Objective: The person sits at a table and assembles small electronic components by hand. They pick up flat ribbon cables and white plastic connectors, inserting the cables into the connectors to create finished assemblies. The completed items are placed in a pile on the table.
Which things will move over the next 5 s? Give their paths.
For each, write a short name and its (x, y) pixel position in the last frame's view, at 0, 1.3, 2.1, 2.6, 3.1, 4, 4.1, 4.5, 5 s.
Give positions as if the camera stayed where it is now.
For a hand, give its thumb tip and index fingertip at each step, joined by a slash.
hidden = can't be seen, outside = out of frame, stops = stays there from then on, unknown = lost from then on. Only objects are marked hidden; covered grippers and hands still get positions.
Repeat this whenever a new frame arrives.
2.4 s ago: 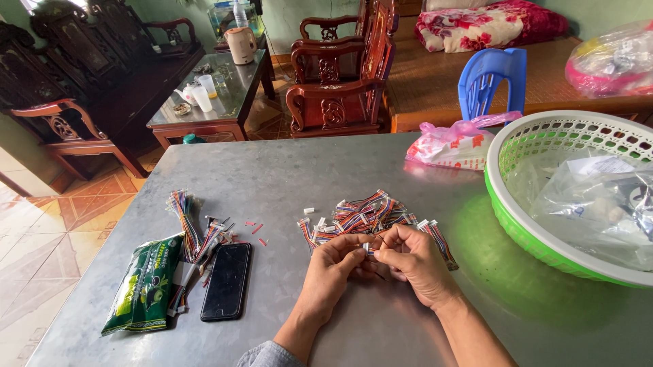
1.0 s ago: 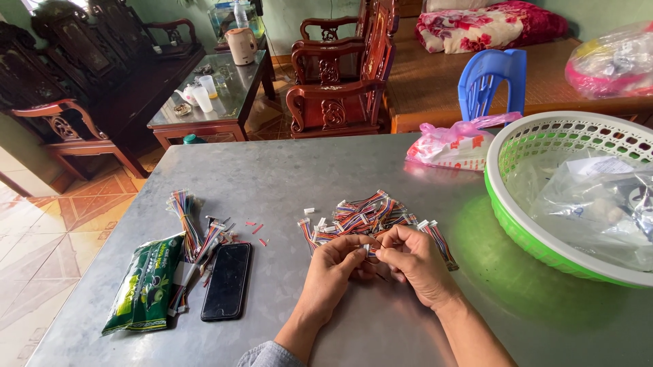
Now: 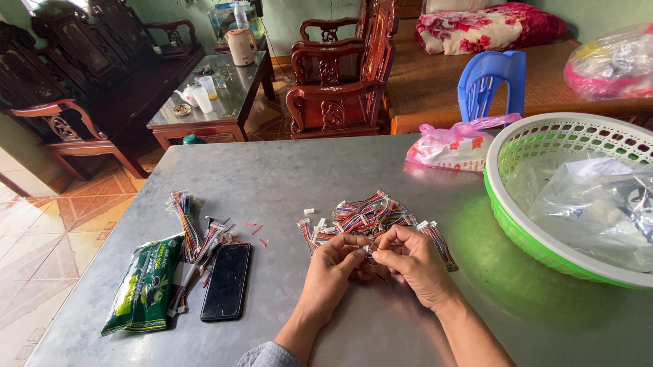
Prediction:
multicolored ribbon cable: hidden hidden hidden hidden hidden (335, 238) (337, 240) (368, 251) (393, 234)
multicolored ribbon cable: hidden hidden hidden hidden hidden (303, 225) (313, 227) (304, 255) (292, 252)
left hand: (363, 251)/(371, 247) (363, 254)/(369, 239) (322, 228)/(323, 233) (315, 230)/(317, 239) (346, 264)/(337, 261) (319, 242)/(319, 242) (325, 243)/(328, 243) (357, 265)/(356, 275) (348, 253)/(356, 259)
right hand: (374, 254)/(384, 257) (381, 248)/(391, 252) (382, 239)/(377, 218) (389, 240)/(387, 228) (381, 240)/(380, 235) (362, 260)/(352, 244) (369, 252)/(365, 238) (358, 254)/(362, 271) (383, 235)/(384, 240)

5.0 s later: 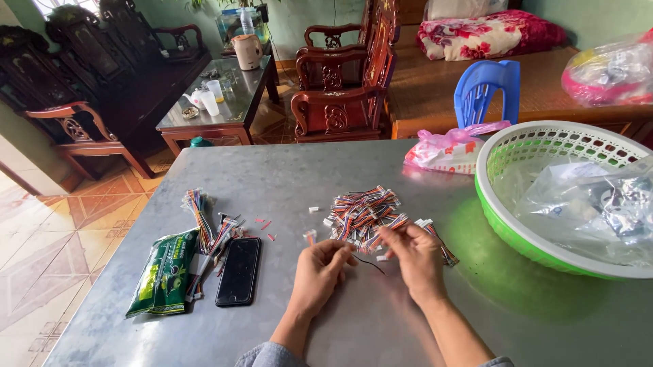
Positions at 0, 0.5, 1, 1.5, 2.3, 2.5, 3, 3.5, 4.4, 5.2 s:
multicolored ribbon cable: (390, 230) (389, 239) (382, 252) (375, 243) (373, 240) (373, 241) (371, 244) (367, 248) (375, 242) (367, 245)
white plastic connector: hidden (337, 256) hidden hidden (355, 241) stops
left hand: (349, 247)/(356, 252) (344, 267)/(351, 253) (345, 244)/(344, 247) (345, 239)/(348, 248) (354, 242)/(361, 233) (354, 242)/(361, 233) (356, 243)/(361, 244) (354, 244)/(362, 242) (354, 254)/(364, 239) (350, 252)/(362, 241)
right hand: (380, 231)/(381, 236) (383, 232)/(385, 232) (372, 245)/(376, 248) (372, 246)/(372, 243) (369, 249)/(369, 247) (366, 251)/(368, 253) (365, 251)/(364, 254) (364, 254)/(364, 257) (370, 251)/(376, 254) (363, 254)/(366, 257)

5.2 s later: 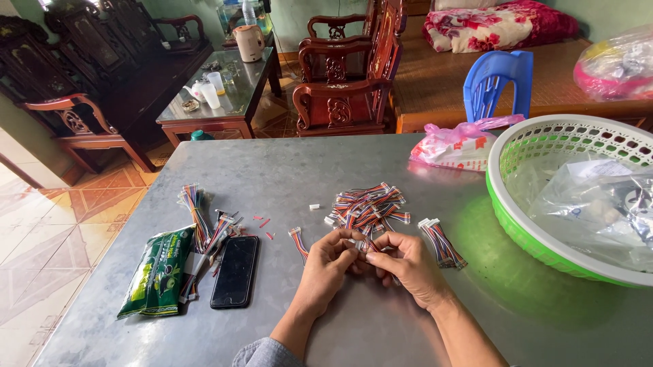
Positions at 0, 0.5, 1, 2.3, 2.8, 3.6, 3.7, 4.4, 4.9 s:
left hand: (352, 253)/(366, 241) (362, 243)/(364, 250) (360, 254)/(369, 239) (364, 246)/(367, 250) (362, 256)/(371, 242) (362, 254)/(371, 240) (362, 254)/(371, 240) (365, 245)/(366, 251) (362, 257)/(373, 244)
right hand: (367, 255)/(369, 258) (366, 251)/(372, 255) (374, 253)/(384, 256) (370, 253)/(375, 260) (375, 255)/(383, 256) (372, 255)/(382, 257) (372, 256)/(382, 258) (370, 256)/(378, 257) (375, 254)/(387, 256)

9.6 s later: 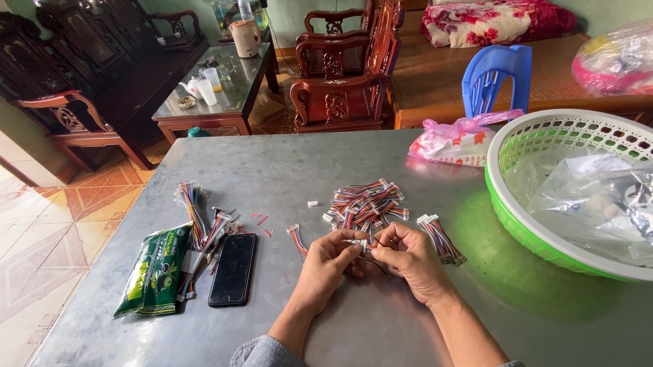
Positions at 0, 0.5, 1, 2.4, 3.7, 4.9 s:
multicolored ribbon cable: (373, 243) (372, 243) (371, 244) (372, 244) (384, 237) (395, 218)
white plastic connector: (362, 245) (362, 245) hidden (363, 245) (371, 236) (383, 208)
left hand: (359, 246)/(370, 239) (358, 246)/(369, 243) (364, 242)/(367, 249) (359, 246)/(371, 242) (363, 241)/(367, 229) (367, 257)/(367, 249)
right hand: (373, 251)/(385, 252) (372, 251)/(379, 250) (369, 252)/(379, 253) (370, 249)/(379, 250) (379, 239)/(386, 246) (412, 227)/(404, 218)

